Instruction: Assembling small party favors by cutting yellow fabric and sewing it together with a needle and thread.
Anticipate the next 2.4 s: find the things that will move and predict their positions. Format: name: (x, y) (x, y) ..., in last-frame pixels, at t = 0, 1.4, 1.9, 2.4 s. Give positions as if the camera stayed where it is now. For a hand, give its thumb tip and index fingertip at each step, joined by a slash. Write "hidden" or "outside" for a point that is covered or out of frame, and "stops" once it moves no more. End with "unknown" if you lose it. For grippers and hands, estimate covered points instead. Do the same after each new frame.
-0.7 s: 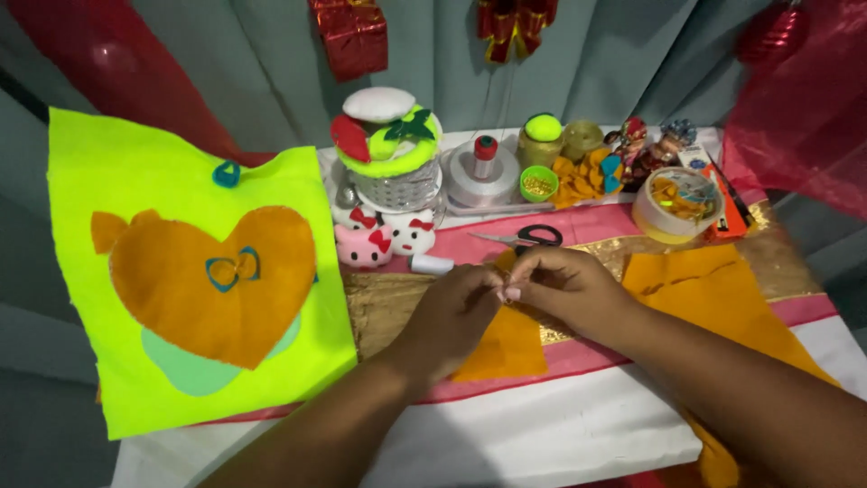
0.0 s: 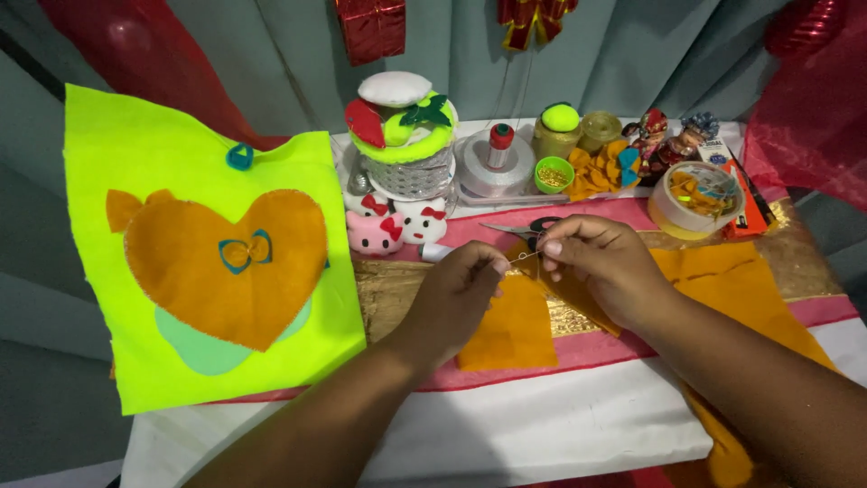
sewing needle with white thread: (522, 258) (528, 266) (509, 279) (505, 270)
left hand: (497, 264)/(504, 272) (505, 283)/(508, 287) (497, 280)/(504, 282) (491, 272)/(498, 274)

